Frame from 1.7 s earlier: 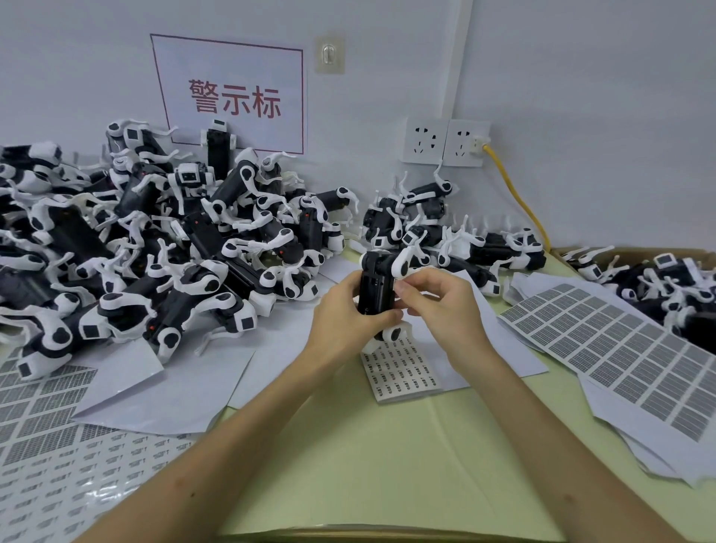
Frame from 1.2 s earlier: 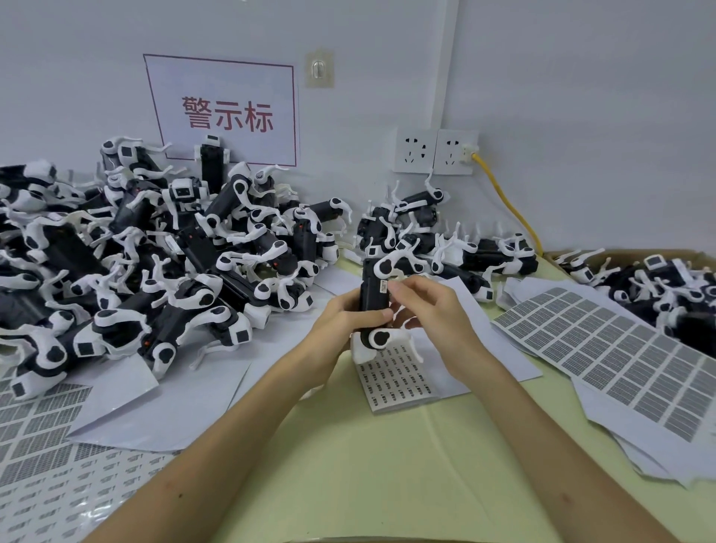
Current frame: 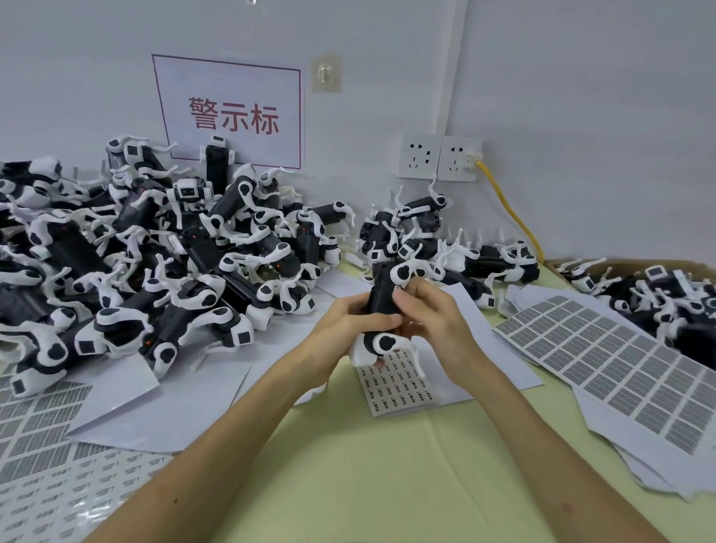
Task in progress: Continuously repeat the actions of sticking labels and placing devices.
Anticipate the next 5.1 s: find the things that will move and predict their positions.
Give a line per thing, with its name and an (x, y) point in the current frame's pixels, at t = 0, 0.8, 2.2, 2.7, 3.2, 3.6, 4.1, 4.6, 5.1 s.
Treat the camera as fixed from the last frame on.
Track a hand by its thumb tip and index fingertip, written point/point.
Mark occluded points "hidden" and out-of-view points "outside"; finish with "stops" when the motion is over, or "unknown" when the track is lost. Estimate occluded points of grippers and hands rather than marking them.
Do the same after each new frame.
black and white robot dog toy: (277, 254) (277, 254) (275, 251) (303, 240) (405, 262) (419, 268) (387, 299) (398, 322) (341, 282)
folded sheet of small white labels: (394, 376) (394, 376) (394, 376) (394, 376) (394, 376) (394, 376) (394, 376) (394, 376) (391, 358)
left hand: (401, 317)/(407, 310) (372, 282)/(406, 309) (293, 275)/(280, 272) (310, 251)/(313, 273) (386, 312)/(390, 295) (389, 298)/(391, 296) (376, 280)/(390, 308) (395, 309)/(396, 324) (327, 254)/(356, 282)
right hand: (394, 295)/(407, 316) (439, 286)/(433, 267) (456, 286)/(448, 284) (444, 287)/(434, 289) (397, 286)/(393, 282) (409, 276)/(402, 289) (394, 286)/(375, 324) (397, 285)/(371, 326) (394, 326)/(398, 312)

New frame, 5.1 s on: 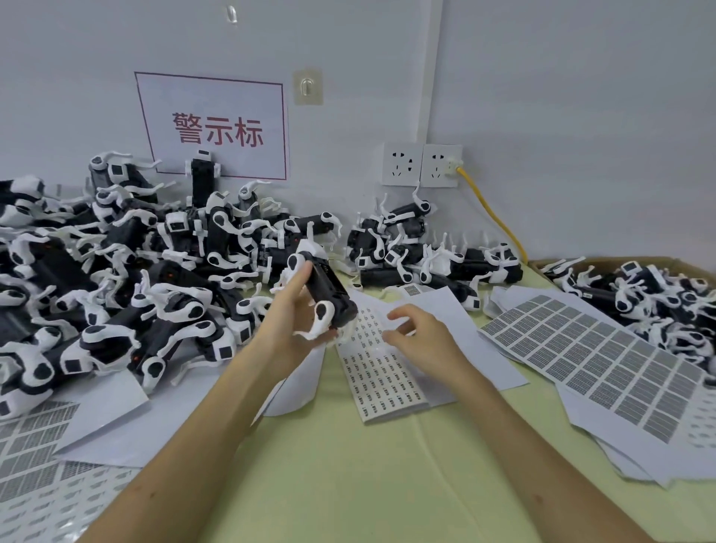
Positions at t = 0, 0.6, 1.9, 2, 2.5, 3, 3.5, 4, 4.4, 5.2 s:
black and white robot dog toy: (327, 290) (313, 282) (342, 306) (341, 305) (349, 302) (344, 300) (350, 299) (354, 302) stops
folded sheet of small white labels: (377, 363) (372, 330) (377, 343) (379, 343) (386, 340) (383, 335) (380, 364) stops
left hand: (313, 263)/(342, 289) (304, 257)/(329, 281) (335, 272)/(366, 297) (332, 275)/(364, 301) (338, 274)/(370, 299) (335, 276)/(368, 294) (338, 267)/(364, 285) (346, 275)/(371, 284) (356, 277)/(379, 284) (354, 277)/(373, 282)
right hand: (382, 332)/(386, 318) (400, 327)/(380, 297) (369, 319)/(368, 299) (367, 318)/(368, 300) (380, 315)/(380, 315) (390, 305)/(383, 297) (401, 301)/(392, 291) (403, 301)/(390, 293) (399, 305)/(385, 298) (400, 303)/(382, 299)

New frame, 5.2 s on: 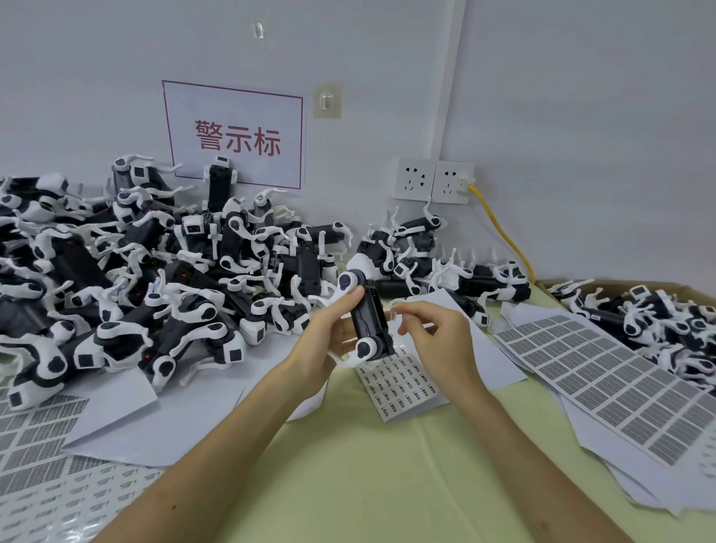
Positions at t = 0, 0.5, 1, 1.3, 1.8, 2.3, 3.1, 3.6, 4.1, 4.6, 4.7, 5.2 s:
black and white robot dog toy: (368, 315) (367, 315) (372, 316) (374, 317) (371, 319) (364, 299) (390, 304) (390, 329) (366, 316) (370, 321) stops
left hand: (367, 287)/(385, 293) (365, 287)/(382, 294) (368, 289)/(389, 297) (372, 291)/(393, 304) (370, 294)/(382, 311) (358, 285)/(379, 295) (338, 295)/(344, 295) (392, 344)/(392, 313) (381, 318)/(362, 271) (390, 326)/(367, 276) stops
right hand: (410, 315)/(392, 310) (406, 316)/(388, 309) (414, 312)/(404, 314) (398, 314)/(397, 318) (389, 325)/(394, 333) (375, 319)/(391, 292) (424, 285)/(432, 286) (408, 295)/(414, 291) (413, 304)/(408, 312) (391, 310)/(390, 316) (390, 313)/(389, 317) (389, 314)/(388, 324)

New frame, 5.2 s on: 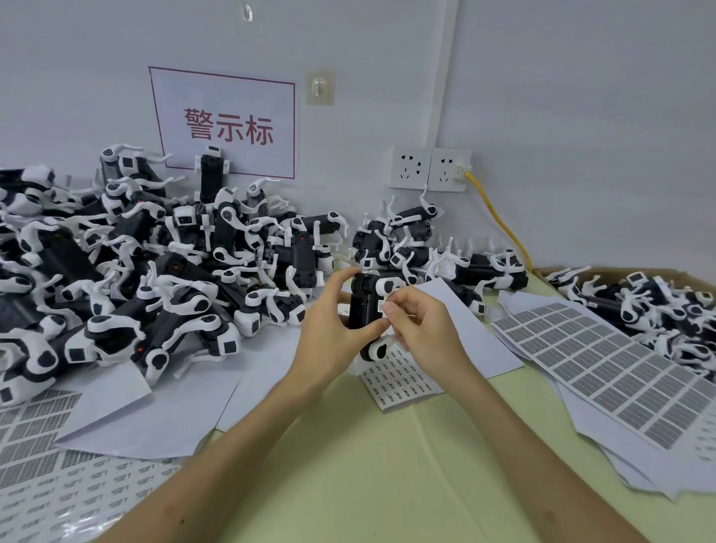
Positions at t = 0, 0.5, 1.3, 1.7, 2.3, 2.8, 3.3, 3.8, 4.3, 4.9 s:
black and white robot dog toy: (366, 312) (365, 312) (364, 314) (364, 313) (362, 312) (350, 313) (352, 314) (373, 332) (392, 340) hidden
left hand: (390, 318)/(364, 268) (390, 319)/(366, 269) (386, 321)/(364, 271) (388, 323)/(365, 272) (385, 311)/(366, 266) (355, 299)/(366, 279) (353, 288)/(366, 276) (386, 315)/(399, 309) (301, 299)/(295, 271) (287, 285)/(295, 278)
right hand: (385, 304)/(384, 313) (386, 303)/(384, 311) (384, 303)/(382, 312) (383, 303)/(383, 312) (386, 303)/(385, 327) (389, 307)/(379, 310) (421, 292)/(410, 293) (405, 287)/(386, 288) (416, 303)/(406, 317) (485, 276)/(458, 278)

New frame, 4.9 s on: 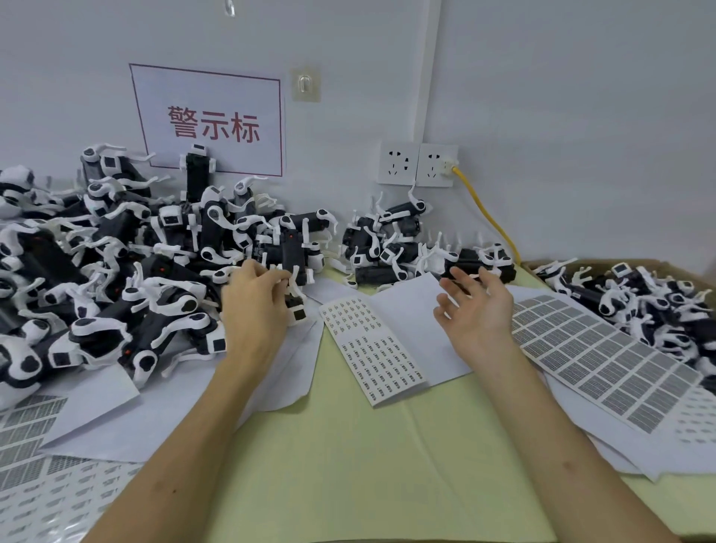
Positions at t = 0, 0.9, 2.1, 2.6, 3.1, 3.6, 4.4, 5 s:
black and white robot dog toy: (272, 302) (331, 299) (363, 314) (374, 336) (345, 284) (363, 298) (304, 293) (331, 290)
folded sheet of small white labels: (370, 349) (370, 349) (370, 349) (370, 349) (370, 349) (370, 349) (363, 348) (368, 330)
left hand: (276, 283)/(284, 276) (298, 273)/(313, 272) (352, 277)/(364, 285) (368, 300)/(386, 290) (325, 251)/(343, 264) (355, 301)/(348, 301) (320, 272)/(326, 295) (340, 275)/(362, 295)
right hand: (472, 269)/(446, 272) (344, 328)/(343, 304) (368, 308)/(366, 316) (368, 298)/(343, 317) (374, 294)/(362, 280) (396, 273)/(382, 269) (375, 334)/(366, 305) (369, 324)/(368, 290)

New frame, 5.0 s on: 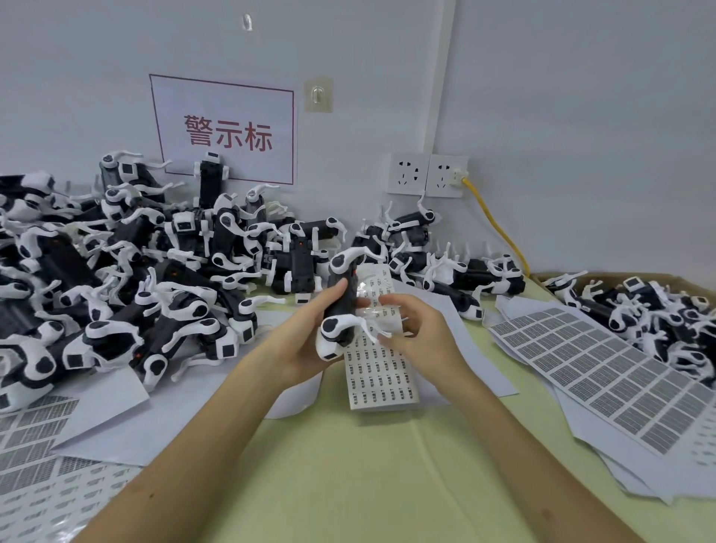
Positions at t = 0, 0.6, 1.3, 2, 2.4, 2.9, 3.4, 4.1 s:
folded sheet of small white labels: (378, 341) (383, 339) (392, 337) (392, 334) (386, 334) (387, 331) (381, 340) (382, 344)
left hand: (349, 284)/(371, 305) (339, 275)/(366, 301) (354, 281)/(380, 300) (349, 276)/(377, 293) (345, 277)/(372, 293) (347, 276)/(373, 296) (360, 283)/(377, 302) (372, 297)/(382, 309)
right hand: (377, 333)/(376, 300) (377, 322)/(380, 302) (386, 319)/(391, 315) (391, 314)/(387, 309) (383, 320)/(381, 303) (382, 317)/(379, 298) (380, 321)/(380, 308) (388, 312)/(388, 316)

